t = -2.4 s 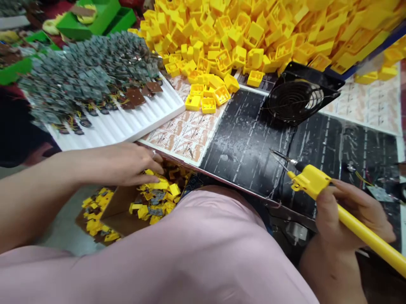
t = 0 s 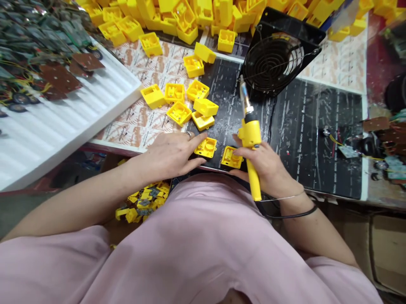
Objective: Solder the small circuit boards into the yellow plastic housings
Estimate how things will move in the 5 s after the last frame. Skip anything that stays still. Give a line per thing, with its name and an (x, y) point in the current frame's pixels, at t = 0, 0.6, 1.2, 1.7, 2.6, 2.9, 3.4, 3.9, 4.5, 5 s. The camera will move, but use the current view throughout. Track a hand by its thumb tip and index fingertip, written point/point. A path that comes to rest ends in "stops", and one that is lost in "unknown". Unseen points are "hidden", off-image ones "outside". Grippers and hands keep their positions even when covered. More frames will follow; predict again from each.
yellow soldering gun: (251, 139) (222, 81) (245, 106) (248, 105) (209, 62) (210, 96) (237, 61) (238, 105) (237, 91) (257, 109)
yellow plastic housing: (203, 121) (206, 118) (214, 116) (214, 129) stops
yellow plastic housing: (206, 107) (212, 100) (232, 130) (238, 127) (233, 132) (233, 132) (233, 132) (233, 136) (230, 135) (234, 135)
yellow plastic housing: (197, 90) (197, 90) (197, 90) (197, 90) (196, 91) (193, 121) (203, 119) (200, 126) stops
yellow plastic housing: (174, 93) (174, 93) (174, 93) (174, 93) (173, 89) (178, 93) (174, 89) (174, 89) (185, 114) (185, 114)
yellow plastic housing: (153, 95) (153, 95) (153, 95) (153, 95) (153, 95) (153, 95) (153, 95) (153, 95) (154, 102) (155, 107)
left hand: (203, 157)/(204, 135) (204, 128)/(201, 118) (216, 111)/(213, 110) (204, 111)/(209, 113) (182, 102)/(184, 85) (183, 97)/(180, 86) (202, 113)/(206, 111) (196, 118)/(184, 124) (174, 113)/(186, 88) (158, 111)/(165, 95)
right hand: (228, 169)/(231, 153) (214, 108)/(206, 102) (229, 138)/(226, 125) (236, 134)/(234, 121) (197, 100)/(195, 87) (199, 130)/(192, 113) (221, 103)/(212, 91) (228, 128)/(225, 121) (224, 123)/(220, 115) (237, 138)/(234, 129)

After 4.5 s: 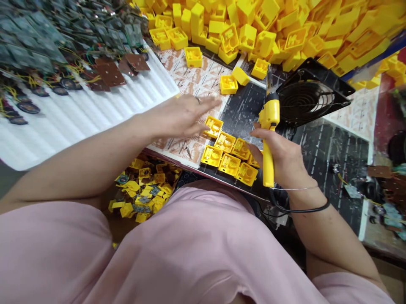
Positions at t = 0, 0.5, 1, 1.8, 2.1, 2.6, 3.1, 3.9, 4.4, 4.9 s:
yellow soldering gun: (270, 120) (286, 140) (283, 150) (265, 148) (275, 153) (312, 176) (315, 178) (310, 186) (307, 178) (317, 168)
yellow plastic housing: (247, 174) (247, 174) (247, 174) (252, 173) (263, 177) (273, 181) stops
yellow plastic housing: (255, 158) (258, 158) (257, 158) hidden hidden (276, 163) stops
yellow plastic housing: (225, 142) (225, 142) (225, 142) (227, 145) (237, 150) (243, 152) stops
yellow plastic housing: (213, 127) (212, 127) (212, 127) (216, 135) (219, 138) (226, 144) stops
yellow plastic housing: (188, 110) (189, 116) (186, 132) (221, 159) (228, 165) (219, 162) stops
yellow plastic housing: (212, 156) (212, 156) (212, 156) (219, 161) (225, 164) (237, 169) stops
small wired circuit board: hidden hidden hidden hidden hidden hidden (183, 73) (190, 114) (193, 133) hidden
left hand: (201, 124)/(217, 103) (188, 119)/(196, 105) (190, 141)/(194, 123) (219, 172)/(231, 135) (234, 179)/(242, 148) (150, 69)/(134, 64) (180, 77)/(183, 86) (192, 147)/(190, 150) (203, 139)/(198, 134) (209, 125)/(207, 127)
right hand: (250, 145)/(247, 136) (260, 160)/(260, 153) (252, 169)/(258, 161) (238, 177)/(245, 160) (250, 182)/(255, 163) (281, 187)/(279, 179) (296, 199)/(340, 173) (314, 190)/(329, 177) (316, 181)/(326, 164) (365, 174)/(316, 153)

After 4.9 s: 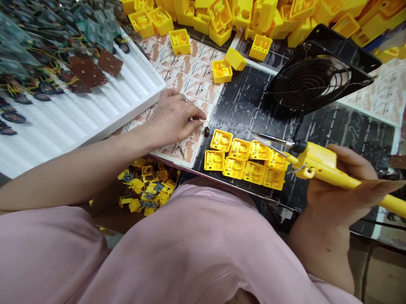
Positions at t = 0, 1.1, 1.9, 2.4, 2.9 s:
yellow soldering gun: (324, 166) (279, 168) (261, 172) (276, 169) (284, 165)
left hand: (202, 121)/(201, 123) (213, 137)/(207, 144) (209, 141)/(205, 141) (211, 142)/(206, 141) (206, 132)/(212, 128)
right hand: (385, 177)/(324, 148) (273, 176)/(290, 156) (251, 181)/(263, 183) (271, 181)/(272, 187) (271, 176)/(298, 158)

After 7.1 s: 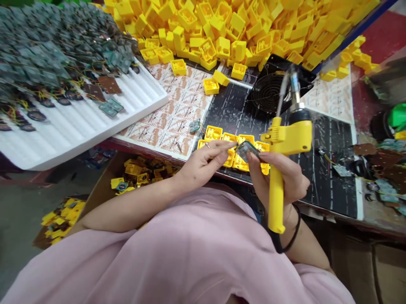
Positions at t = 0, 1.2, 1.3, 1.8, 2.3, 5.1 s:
yellow soldering gun: (285, 142) (266, 160) (256, 161) (243, 164) (231, 162) hidden
small wired circuit board: (247, 151) (185, 144) (185, 144) hidden hidden (180, 149)
small wired circuit board: (110, 84) (110, 84) (110, 84) (110, 84) (110, 84) (83, 56)
small wired circuit board: (111, 107) (111, 107) (111, 107) (111, 107) (111, 107) (109, 87)
left hand: (234, 153)/(238, 152) (190, 145)/(191, 148) (190, 145)/(191, 148) (194, 140)/(194, 142) (194, 139)/(195, 141) (65, 36)/(67, 47)
right hand: (248, 155)/(254, 158) (271, 163)/(281, 145) (254, 170)/(271, 148) (237, 171)/(243, 171) (227, 168)/(235, 172) unknown

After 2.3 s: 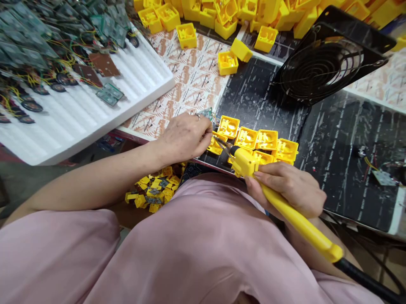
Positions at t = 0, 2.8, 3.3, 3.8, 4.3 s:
yellow soldering gun: (251, 169) hidden hidden (315, 160) (332, 158)
small wired circuit board: (103, 64) (71, 22) (171, 46) (213, 46) (213, 73)
small wired circuit board: (110, 93) (108, 66) (161, 83) (209, 99) hidden
left hand: (206, 132)/(206, 132) outside/(42, 6) (176, 39)/(171, 15) (229, 32)/(210, 38) (245, 68)/(231, 65)

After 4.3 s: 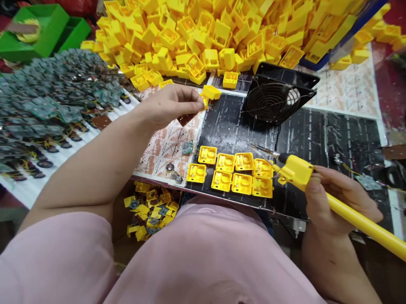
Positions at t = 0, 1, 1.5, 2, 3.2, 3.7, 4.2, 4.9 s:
yellow soldering gun: (300, 175) (269, 187) (277, 186) (277, 183) hidden (290, 172) (298, 161) (317, 198)
small wired circuit board: (187, 117) hidden hidden hidden hidden (204, 157) hidden hidden
small wired circuit board: hidden (182, 111) (182, 111) (182, 111) (182, 111) (182, 108) (235, 168) (254, 208)
left hand: (208, 114)/(198, 111) (214, 163)/(211, 166) (213, 162)/(208, 166) (219, 161)/(213, 167) (216, 155)/(215, 158) (183, 111)/(181, 105) (228, 156)/(227, 156) (250, 178)/(251, 174)
right hand: (300, 178)/(319, 167) (261, 198)/(271, 195) (275, 199)/(280, 199) (274, 192)/(276, 179) unknown

